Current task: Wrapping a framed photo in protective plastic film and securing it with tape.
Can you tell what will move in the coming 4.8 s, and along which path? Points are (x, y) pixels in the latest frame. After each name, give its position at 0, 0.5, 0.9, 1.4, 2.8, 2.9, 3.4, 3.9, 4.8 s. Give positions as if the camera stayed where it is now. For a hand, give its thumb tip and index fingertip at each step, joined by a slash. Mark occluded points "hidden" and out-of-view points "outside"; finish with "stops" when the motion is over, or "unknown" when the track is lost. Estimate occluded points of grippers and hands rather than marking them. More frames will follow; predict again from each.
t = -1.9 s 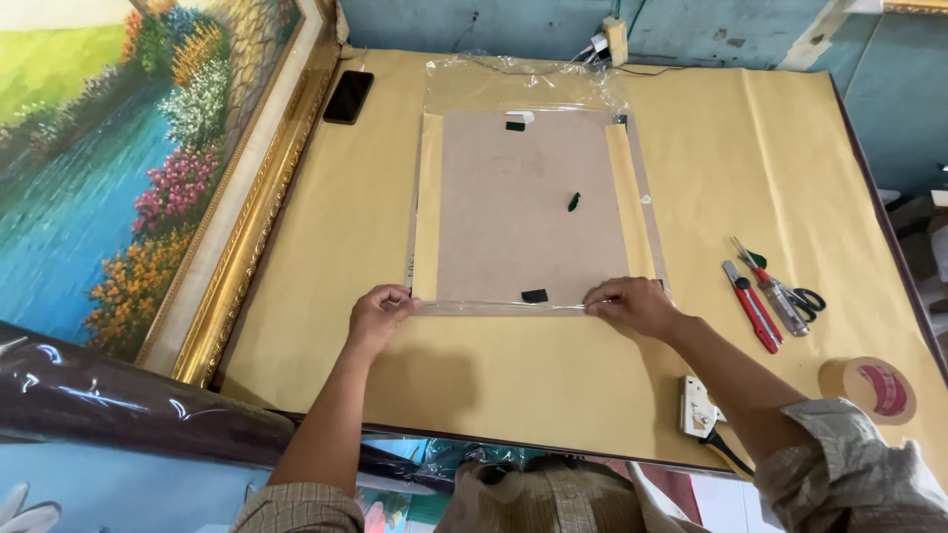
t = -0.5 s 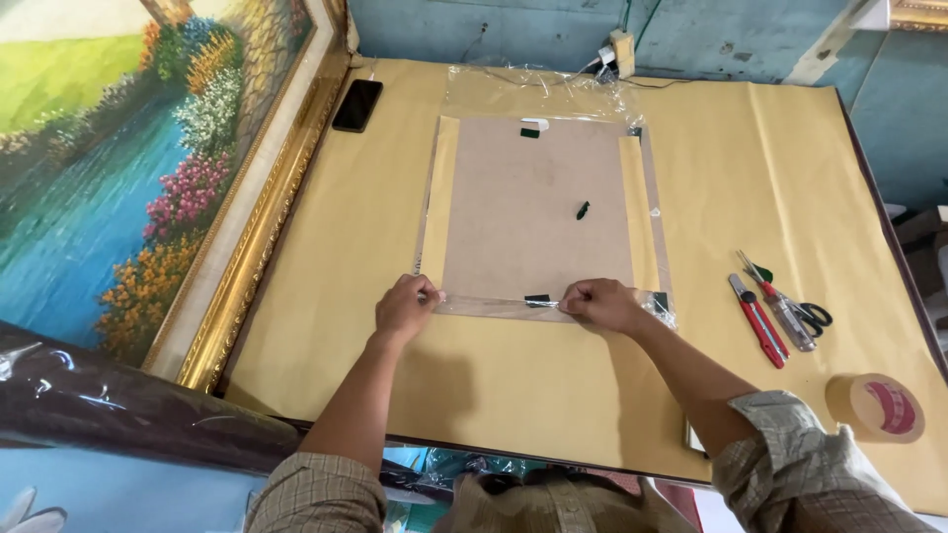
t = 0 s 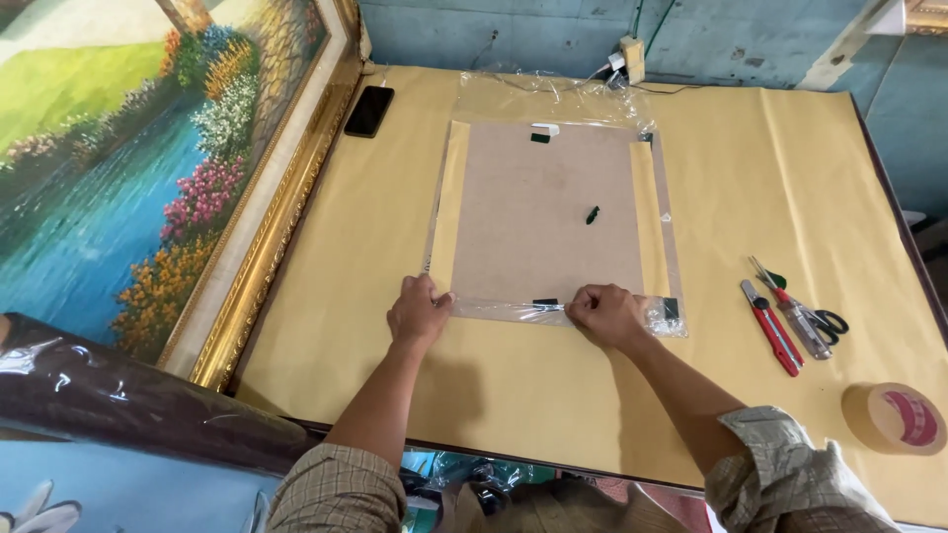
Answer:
framed photo in clear plastic film: (554, 218) (554, 216) (560, 212) (554, 207) (560, 207) (563, 211) (557, 210) (560, 206) (572, 208)
left hand: (447, 299)/(436, 300) (449, 292)/(431, 287) (457, 291)/(450, 294) (453, 318)/(448, 306) (457, 300)/(450, 305) (455, 299)/(446, 302) (459, 300)/(446, 300) (444, 289)/(436, 266) (681, 322)/(673, 288)
right hand: (568, 308)/(577, 313) (553, 307)/(553, 284) (541, 312)/(544, 278) (475, 308)/(474, 295) (475, 299)/(481, 298) (472, 298)/(478, 294) (467, 346)/(476, 308) (540, 336)/(561, 300) (688, 295)/(680, 288)

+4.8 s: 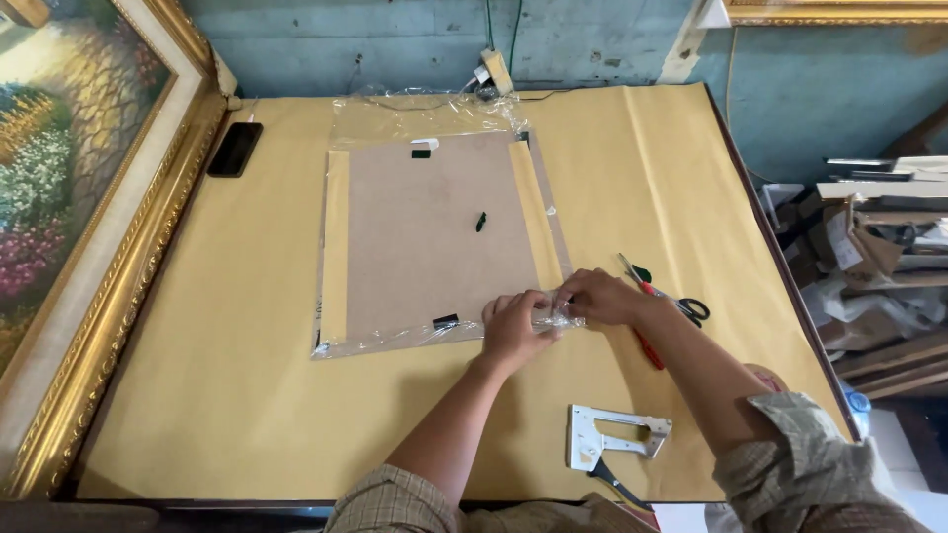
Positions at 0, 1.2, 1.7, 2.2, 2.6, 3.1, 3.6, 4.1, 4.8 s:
left hand: (556, 338)/(546, 304) (560, 327)/(558, 306) (555, 312)/(540, 305) (555, 309)/(546, 275) (552, 305)/(547, 277) (548, 297)/(545, 275) (539, 369)/(527, 325) (544, 353)/(544, 313) (387, 367)/(374, 324)
right hand: (563, 310)/(556, 303) (574, 320)/(566, 303) (572, 311)/(566, 302) (565, 325)/(560, 304) (562, 312)/(572, 313) (534, 353)/(547, 312) (528, 350)/(544, 311) (545, 285)/(543, 266) (534, 272)/(539, 256)

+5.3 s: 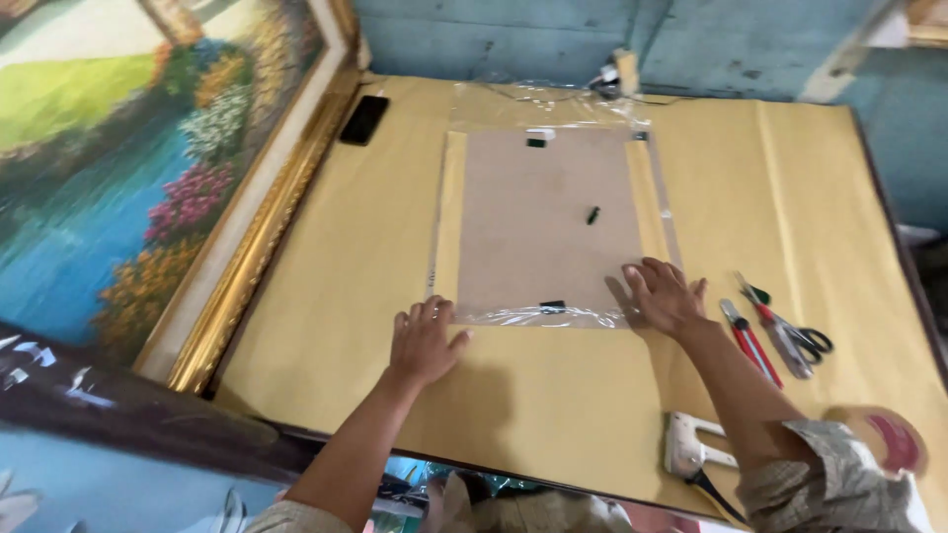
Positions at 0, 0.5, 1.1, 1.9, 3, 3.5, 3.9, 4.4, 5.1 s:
roll of tan tape: (880, 440) (881, 441) (651, 343) (572, 321) (377, 299) (386, 300) stops
left hand: (466, 336)/(453, 310) (696, 386)/(693, 352) (642, 394)/(647, 342) (572, 367)/(578, 321) (427, 308)/(403, 297) (434, 309)/(407, 297) (436, 309)/(408, 297) (440, 312)/(408, 299) (431, 308)/(407, 302)
right hand: (632, 268)/(630, 266) (815, 446)/(881, 417) (640, 363)/(675, 303) (598, 315)/(604, 287) (688, 312)/(716, 300) (686, 314)/(712, 304) (685, 312)/(708, 318) stops

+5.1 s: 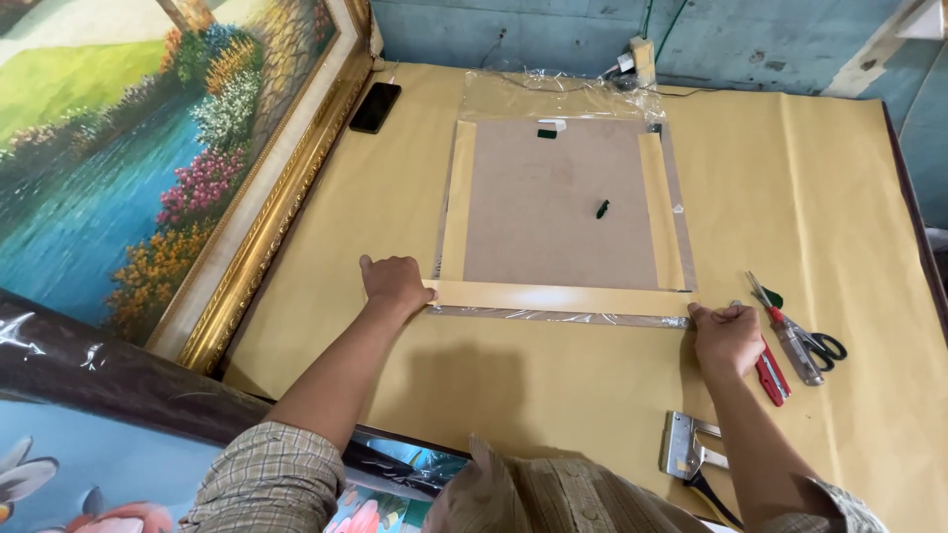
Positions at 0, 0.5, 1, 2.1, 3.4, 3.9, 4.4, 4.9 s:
roll of tan tape: (390, 286) (392, 286) (385, 290) (383, 299) (377, 296) (365, 306) (365, 288) (407, 276)
left hand: (432, 294)/(408, 288) (432, 293)/(412, 286) (429, 295)/(408, 287) (421, 285)/(407, 289) (423, 280)/(410, 282) (423, 289)/(409, 285) (405, 308)/(381, 271) (412, 295)/(420, 268)
right hand: (691, 312)/(722, 319) (690, 311)/(719, 321) (687, 312)/(711, 321) (551, 302)/(570, 276) (506, 290)/(502, 275) (487, 333)/(506, 294) (453, 318)/(475, 284) (416, 327)/(442, 289)

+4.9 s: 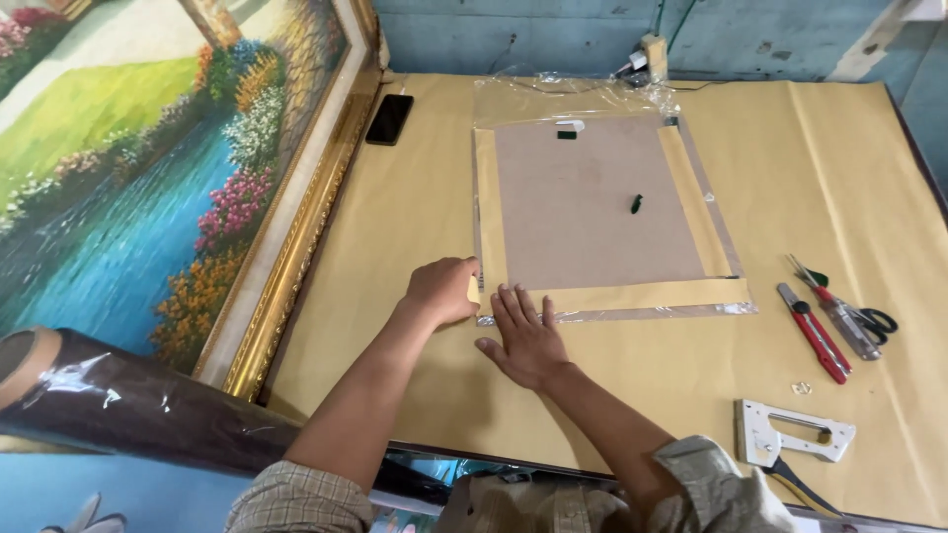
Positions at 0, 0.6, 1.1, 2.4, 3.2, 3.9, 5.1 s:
roll of tan tape: (452, 290) (457, 293) (454, 296) (400, 284) (412, 350) stops
red utility knife: (815, 333) (802, 315) (562, 317) (559, 354) (589, 387) (513, 325) (518, 329)
left hand: (470, 308)/(473, 281) (476, 317)/(481, 288) (474, 320)/(481, 285) (412, 302)/(407, 271) (483, 310)/(480, 306) (484, 312)/(487, 305) (480, 298)/(488, 298)
right hand: (477, 341)/(495, 300) (780, 336)/(807, 329) (559, 299)/(558, 290) (563, 349)/(552, 346) (575, 391)/(574, 376) (502, 318)/(507, 299) (506, 321)/(504, 304)

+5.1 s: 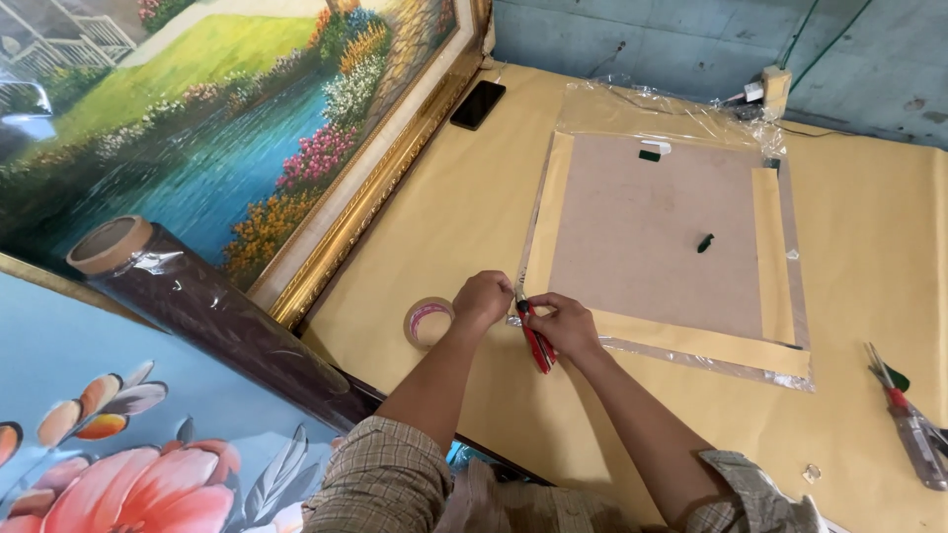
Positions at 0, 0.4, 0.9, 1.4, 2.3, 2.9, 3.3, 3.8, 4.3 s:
red utility knife: (535, 332) (534, 333) (532, 333) (538, 338) (561, 400) (548, 400) (564, 402) stops
left hand: (507, 292)/(515, 294) (507, 291)/(514, 293) (506, 290)/(512, 293) (504, 288)/(510, 292) (481, 369)/(455, 340) (460, 378)/(432, 359) (462, 386)/(417, 388) (529, 343)/(506, 305) (531, 341)/(508, 310)
right hand: (524, 321)/(529, 304) (523, 321)/(527, 304) (519, 328)/(522, 309) (521, 334)/(521, 314) (554, 396)/(547, 373) (537, 375)/(536, 361) (487, 396)/(462, 387) (582, 348)/(585, 320) (584, 352)/(587, 322)

